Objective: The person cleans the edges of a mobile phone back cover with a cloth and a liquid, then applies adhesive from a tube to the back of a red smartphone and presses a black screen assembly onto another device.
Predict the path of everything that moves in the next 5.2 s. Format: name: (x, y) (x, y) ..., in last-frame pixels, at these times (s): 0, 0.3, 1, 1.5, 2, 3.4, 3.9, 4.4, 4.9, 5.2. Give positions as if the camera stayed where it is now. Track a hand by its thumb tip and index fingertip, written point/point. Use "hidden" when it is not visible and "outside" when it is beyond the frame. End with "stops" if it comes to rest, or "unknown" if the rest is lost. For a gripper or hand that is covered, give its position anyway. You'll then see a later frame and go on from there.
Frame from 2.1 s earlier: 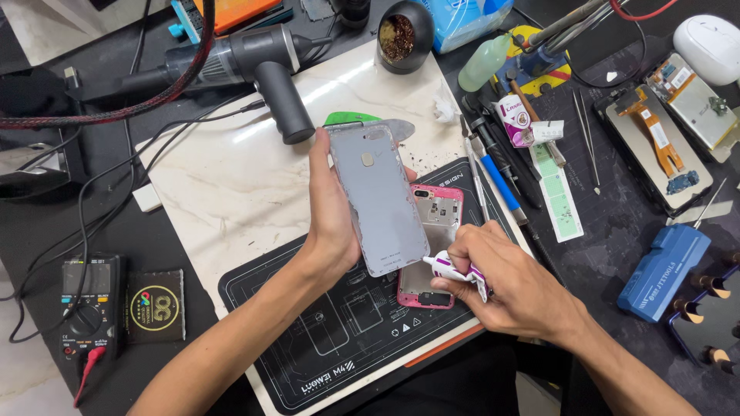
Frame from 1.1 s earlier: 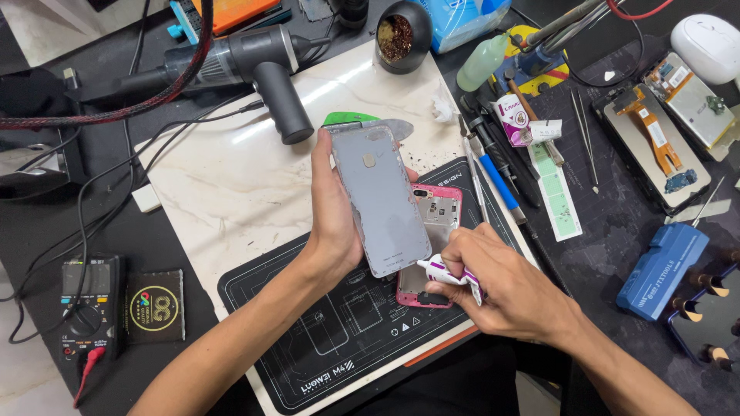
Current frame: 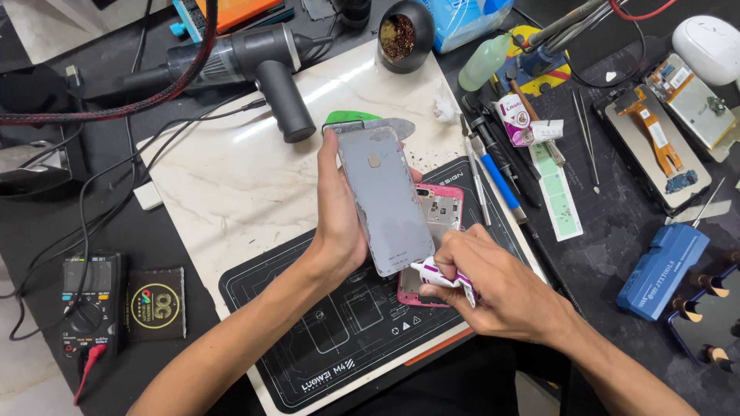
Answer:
phone back cover, red outside and grey inside: (385, 200) (386, 201) (389, 204) (390, 205) (393, 207) (399, 209) (409, 226) (416, 232) (422, 232) (425, 242)
white and purple glue tube: (444, 276) (442, 277) (436, 283) (433, 285) (430, 287) (432, 288) (515, 238) (503, 170) (507, 148) (494, 164)
left hand: (326, 132)/(403, 147) (325, 132)/(402, 148) (330, 134)/(403, 150) (334, 137)/(406, 153) (341, 137)/(408, 157) (350, 140)/(417, 158) (378, 149)/(447, 176) (395, 154)/(463, 188) (395, 156)/(465, 182) (407, 162)/(475, 193)
right hand: (424, 296)/(453, 278) (421, 298)/(449, 279) (418, 305)/(441, 286) (413, 308)/(438, 288) (410, 313)/(434, 291) (413, 314)/(437, 292) (514, 260)/(525, 213) (507, 172)/(520, 150) (513, 144)/(520, 131) (471, 157)/(500, 147)

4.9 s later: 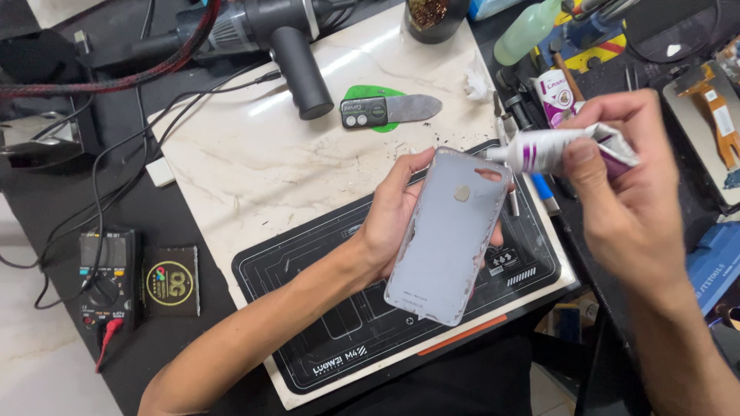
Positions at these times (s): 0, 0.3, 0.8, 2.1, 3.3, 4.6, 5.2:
phone back cover, red outside and grey inside: (447, 236) (451, 247) (451, 257) (451, 261) (450, 260) stops
white and purple glue tube: (560, 151) (541, 167) (514, 169) (508, 176) (503, 182) (492, 191) (488, 193)
left hand: (424, 149)/(501, 181) (436, 156)/(512, 195) (451, 167)/(511, 221) (452, 170)/(510, 230) (452, 171)/(510, 222) (449, 169)/(508, 216) (448, 170)/(504, 210)
right hand: (569, 147)/(579, 131) (514, 158)/(551, 147) (485, 165)/(517, 160) (480, 173)/(509, 167) (480, 174)/(509, 173) (468, 183)/(494, 184) (462, 188)/(488, 185)

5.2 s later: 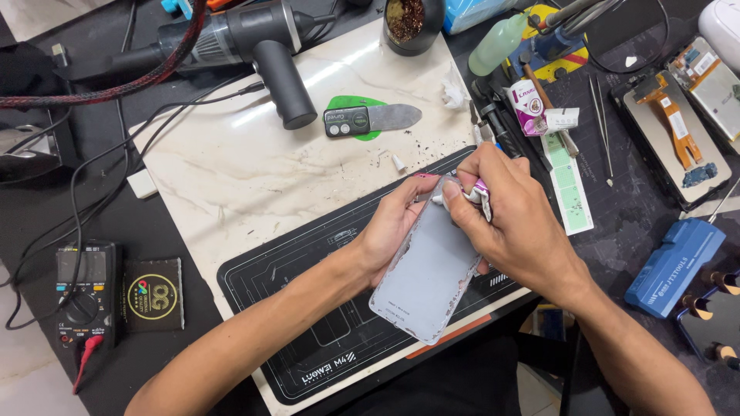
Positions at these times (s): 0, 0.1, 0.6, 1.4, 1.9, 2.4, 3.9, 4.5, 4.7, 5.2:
phone back cover, red outside and grey inside: (431, 260) (431, 259) (429, 258) (428, 257) (428, 255) (428, 254) (430, 250) (430, 248) (430, 246) (434, 241)
white and purple glue tube: (468, 195) (467, 195) (463, 199) (457, 204) (456, 205) (452, 210) (449, 222) (446, 227) (446, 227) (443, 233)
left hand: (430, 176)/(485, 212) (431, 176)/(484, 212) (430, 176)/(478, 208) (427, 175)/(475, 212) (427, 175)/(474, 212) (427, 173)/(471, 211) (426, 167)/(467, 205) (424, 165)/(469, 193) (422, 169)/(469, 198) (422, 165)/(471, 191)
right hand: (444, 192)/(468, 188) (445, 193)/(466, 191) (441, 192)/(460, 192) (434, 199)/(454, 197) (434, 203)/(453, 202) (431, 207)/(447, 202) (424, 220)/(440, 214) (420, 227)/(437, 219) stops

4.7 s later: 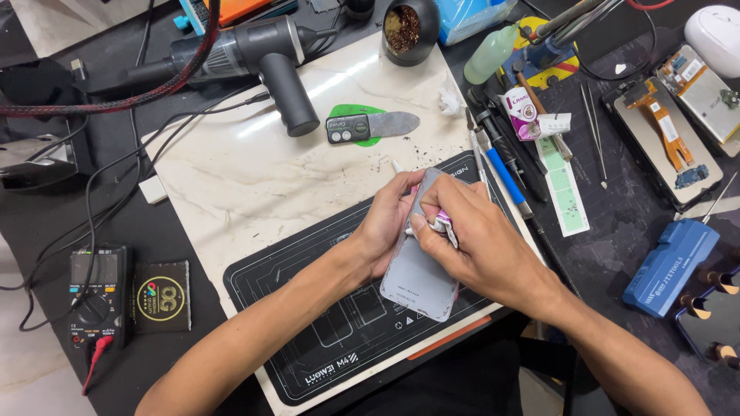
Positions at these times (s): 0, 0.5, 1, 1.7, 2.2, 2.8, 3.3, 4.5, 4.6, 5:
phone back cover, red outside and grey inside: (425, 247) (429, 242) (430, 239) (430, 236) stops
white and purple glue tube: (438, 224) (435, 231) (431, 235) (428, 242) (426, 248) (424, 253) (421, 262) (420, 276) (421, 274) (424, 263)
right hand: (412, 225)/(429, 217) (411, 230)/(428, 222) (408, 233)/(424, 224) (405, 242)/(424, 230) (403, 247)/(422, 238) (401, 253)/(423, 244) (399, 262)/(420, 255) (399, 284)/(418, 271) (399, 281)/(420, 270) (402, 265)/(423, 258)

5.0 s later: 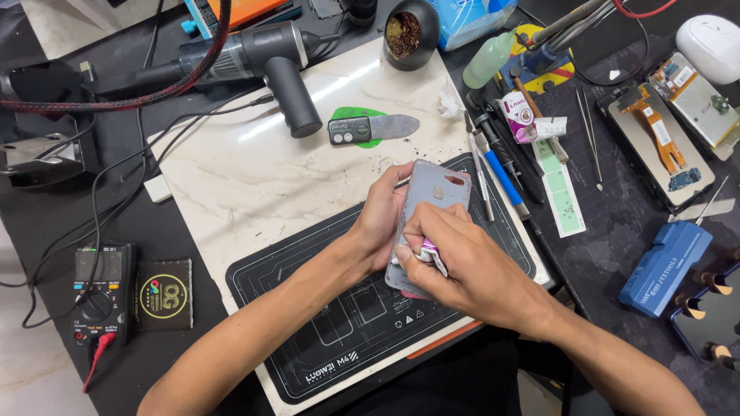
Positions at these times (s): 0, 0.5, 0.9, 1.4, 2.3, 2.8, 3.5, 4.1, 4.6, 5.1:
phone back cover, red outside and grey inside: (429, 230) (430, 234) (431, 236) (433, 237) (425, 225) (398, 184) (550, 206) (518, 215) (510, 217) (510, 216)
white and purple glue tube: (424, 254) (429, 244) (434, 237) (443, 216) (637, 174) (644, 181) (642, 188) stops
left hand: (410, 164)/(462, 189) (411, 165)/(465, 187) (413, 165)/(463, 189) (411, 167)/(456, 189) (439, 198)/(443, 180) (412, 171)/(403, 141) (582, 203)/(570, 189) (438, 198)/(412, 166) (414, 237)/(394, 205) (417, 227)/(405, 195)
right hand: (402, 259)/(422, 252) (407, 250)/(428, 241) (409, 241)/(429, 232) (420, 215)/(439, 210) (664, 173)/(681, 170) (656, 175)/(689, 178) (584, 254)/(529, 204) (533, 256)/(487, 216) (523, 251)/(486, 222) (522, 250)/(485, 219)

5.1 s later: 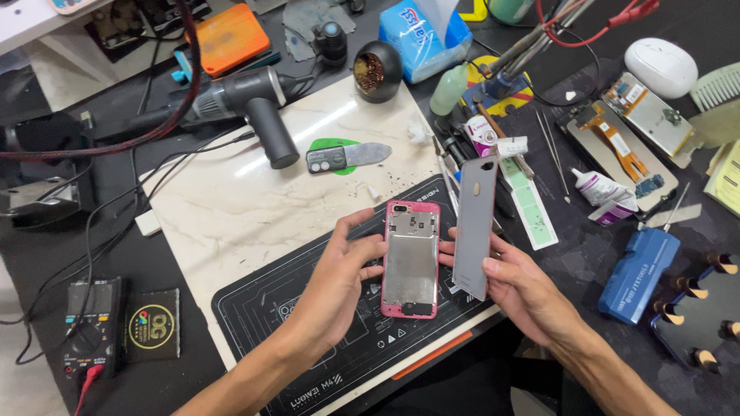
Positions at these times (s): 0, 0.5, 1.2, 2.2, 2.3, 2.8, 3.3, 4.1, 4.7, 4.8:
phone back cover, red outside and grey inside: (475, 228) (477, 228) (446, 196) (418, 203) (419, 204) (418, 204) (414, 202) (402, 194) (422, 200) (422, 198)
pink-framed phone body: (412, 259) (414, 263) (404, 211) (416, 210) (416, 210) (418, 208) (412, 205) (401, 197) (420, 203) (421, 202)
left hand: (382, 242)/(376, 213) (419, 273)/(401, 235) (403, 228)/(382, 160) (399, 242)/(392, 164) (398, 242)/(391, 165) (400, 245)/(392, 165) (415, 218)/(395, 163) (383, 190)/(385, 164) (399, 198)/(407, 169) (398, 200)/(406, 170)
right hand: (484, 259)/(455, 232) (488, 267)/(457, 229) (452, 264)/(460, 194) (425, 264)/(429, 202) (425, 265)/(429, 203) (424, 267)/(429, 202) (420, 265)/(426, 202) (444, 265)/(446, 231) (453, 267)/(442, 256) (450, 268)/(439, 261)

